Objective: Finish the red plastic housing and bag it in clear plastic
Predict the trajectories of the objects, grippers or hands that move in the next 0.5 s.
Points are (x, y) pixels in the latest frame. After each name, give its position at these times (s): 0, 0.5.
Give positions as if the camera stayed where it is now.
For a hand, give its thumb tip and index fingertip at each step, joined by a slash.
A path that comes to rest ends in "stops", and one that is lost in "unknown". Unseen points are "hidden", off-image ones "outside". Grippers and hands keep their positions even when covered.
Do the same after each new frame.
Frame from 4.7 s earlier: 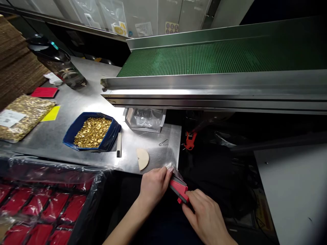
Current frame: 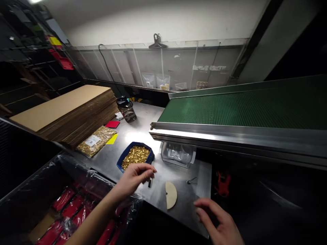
small brass piece: (155, 171) (203, 210)
left hand: (155, 169)/(155, 172) (202, 212)/(201, 214)
right hand: (198, 211)/(195, 207) (209, 212)/(204, 212)

